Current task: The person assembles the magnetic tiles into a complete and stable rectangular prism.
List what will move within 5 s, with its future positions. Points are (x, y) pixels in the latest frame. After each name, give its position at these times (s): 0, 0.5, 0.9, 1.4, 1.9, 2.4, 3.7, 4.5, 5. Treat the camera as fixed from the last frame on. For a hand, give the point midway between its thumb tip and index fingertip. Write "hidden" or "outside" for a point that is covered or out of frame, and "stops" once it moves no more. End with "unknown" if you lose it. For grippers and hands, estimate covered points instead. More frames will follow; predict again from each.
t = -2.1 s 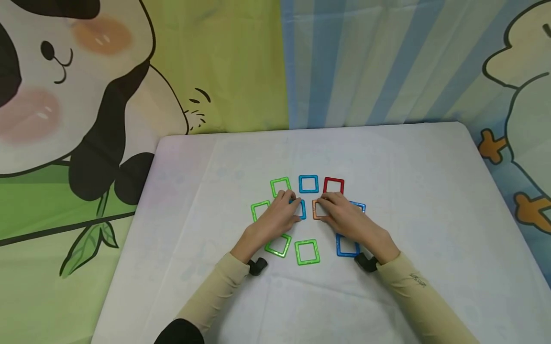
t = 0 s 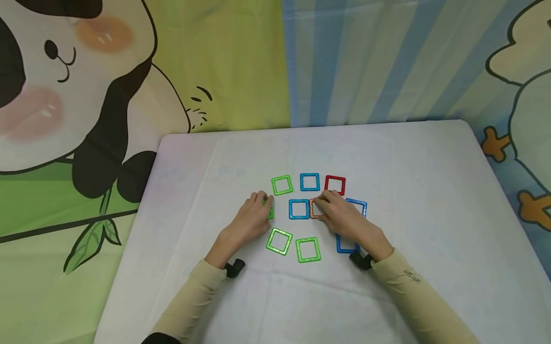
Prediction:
green square magnetic tile: (265, 209) (272, 207) (276, 206) (280, 205) (284, 205) stops
left hand: (265, 207) (273, 207) (277, 205) (280, 205) (285, 204) (289, 202) (287, 196) stops

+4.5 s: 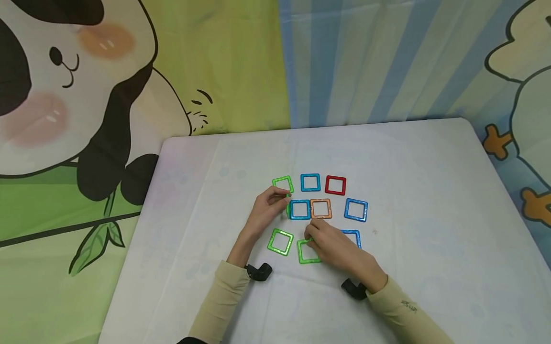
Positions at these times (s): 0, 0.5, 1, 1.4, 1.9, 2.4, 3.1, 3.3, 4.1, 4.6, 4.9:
green square magnetic tile: (309, 250) (310, 239) (307, 229) (303, 222) (301, 219) stops
right hand: (303, 244) (303, 232) (302, 225) (298, 222) (295, 217) (295, 216) (303, 218) (306, 218) (337, 229) (346, 233) (346, 231)

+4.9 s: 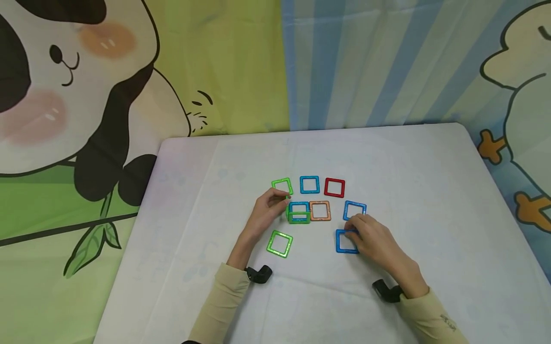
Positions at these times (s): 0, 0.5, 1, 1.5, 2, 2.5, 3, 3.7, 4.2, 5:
dark blue square magnetic tile: (347, 241) (339, 231) (331, 224) (325, 218) stops
right hand: (345, 233) (336, 225) (328, 219) (322, 217) (319, 217) (321, 215) (339, 214) (346, 210) stops

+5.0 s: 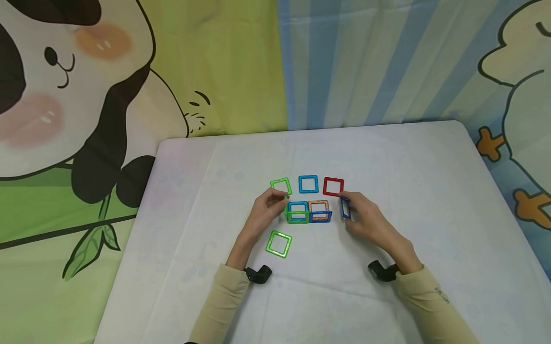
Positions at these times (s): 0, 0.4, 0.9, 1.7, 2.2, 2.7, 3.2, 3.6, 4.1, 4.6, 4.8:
orange square magnetic tile: (319, 209) (319, 209) (319, 209) (319, 209) (319, 209) (319, 213) (317, 221) (309, 229) (304, 232) stops
green square magnetic tile: (287, 208) (287, 208) (286, 208) (286, 208) (286, 208) (287, 207) (291, 200) (297, 197) stops
dark blue square magnetic tile: (320, 217) (320, 217) (320, 217) (320, 217) (320, 217) (319, 221) (312, 228) (299, 232) (293, 233) stops
dark blue square magnetic tile: (346, 208) (341, 208) (337, 207) (331, 206) (331, 206) (331, 210) (328, 225) (313, 238) (306, 243) stops
right hand: (343, 208) (339, 207) (335, 206) (330, 207) (329, 208) (329, 214) (327, 229) (320, 242) (318, 240) (329, 206) (331, 196)

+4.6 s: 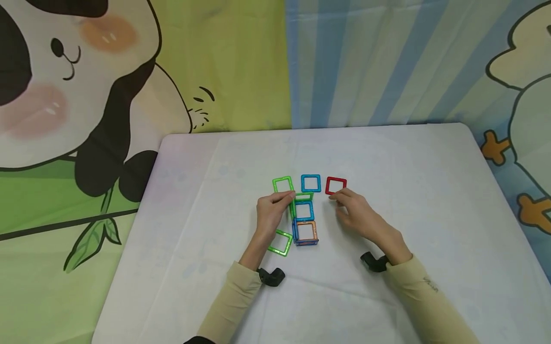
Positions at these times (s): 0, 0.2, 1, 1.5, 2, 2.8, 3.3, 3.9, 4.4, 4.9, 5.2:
red square magnetic tile: (336, 186) (336, 186) (334, 187) (331, 193) (324, 200) (316, 204) stops
right hand: (332, 206) (334, 196) (331, 186) (329, 194) (320, 201) (313, 205) (312, 204) (313, 188) stops

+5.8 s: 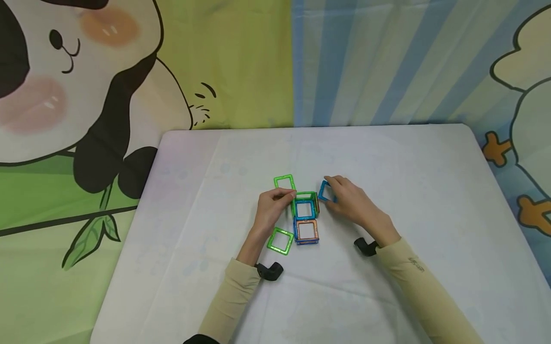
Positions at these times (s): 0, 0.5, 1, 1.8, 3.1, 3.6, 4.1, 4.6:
orange square magnetic tile: (307, 230) (307, 230) (307, 230) (307, 230) (307, 230) (311, 228) (318, 220) (317, 217)
green square magnetic tile: (305, 195) (305, 195) (305, 195) (305, 195) (305, 195) (301, 194) (294, 198) (289, 202)
dark blue square magnetic tile: (295, 230) (295, 230) (295, 230) (295, 230) (295, 230) (300, 231) (310, 228) (314, 226)
dark blue square magnetic tile: (307, 242) (307, 242) (307, 242) (307, 242) (307, 242) (314, 238) (327, 226) (329, 220)
red square magnetic tile: (317, 204) (317, 204) (317, 204) (317, 204) (317, 204) (316, 201) (309, 195) (302, 197)
light blue square magnetic tile: (328, 192) (332, 200) (331, 213) (325, 225) (321, 226) (323, 222) (326, 209) (322, 205)
left hand: (294, 194) (294, 193) (294, 193) (294, 193) (294, 192) (292, 193) (286, 199) (283, 206)
right hand: (324, 191) (328, 200) (329, 213) (324, 227) (320, 230) (320, 225) (327, 215) (326, 208)

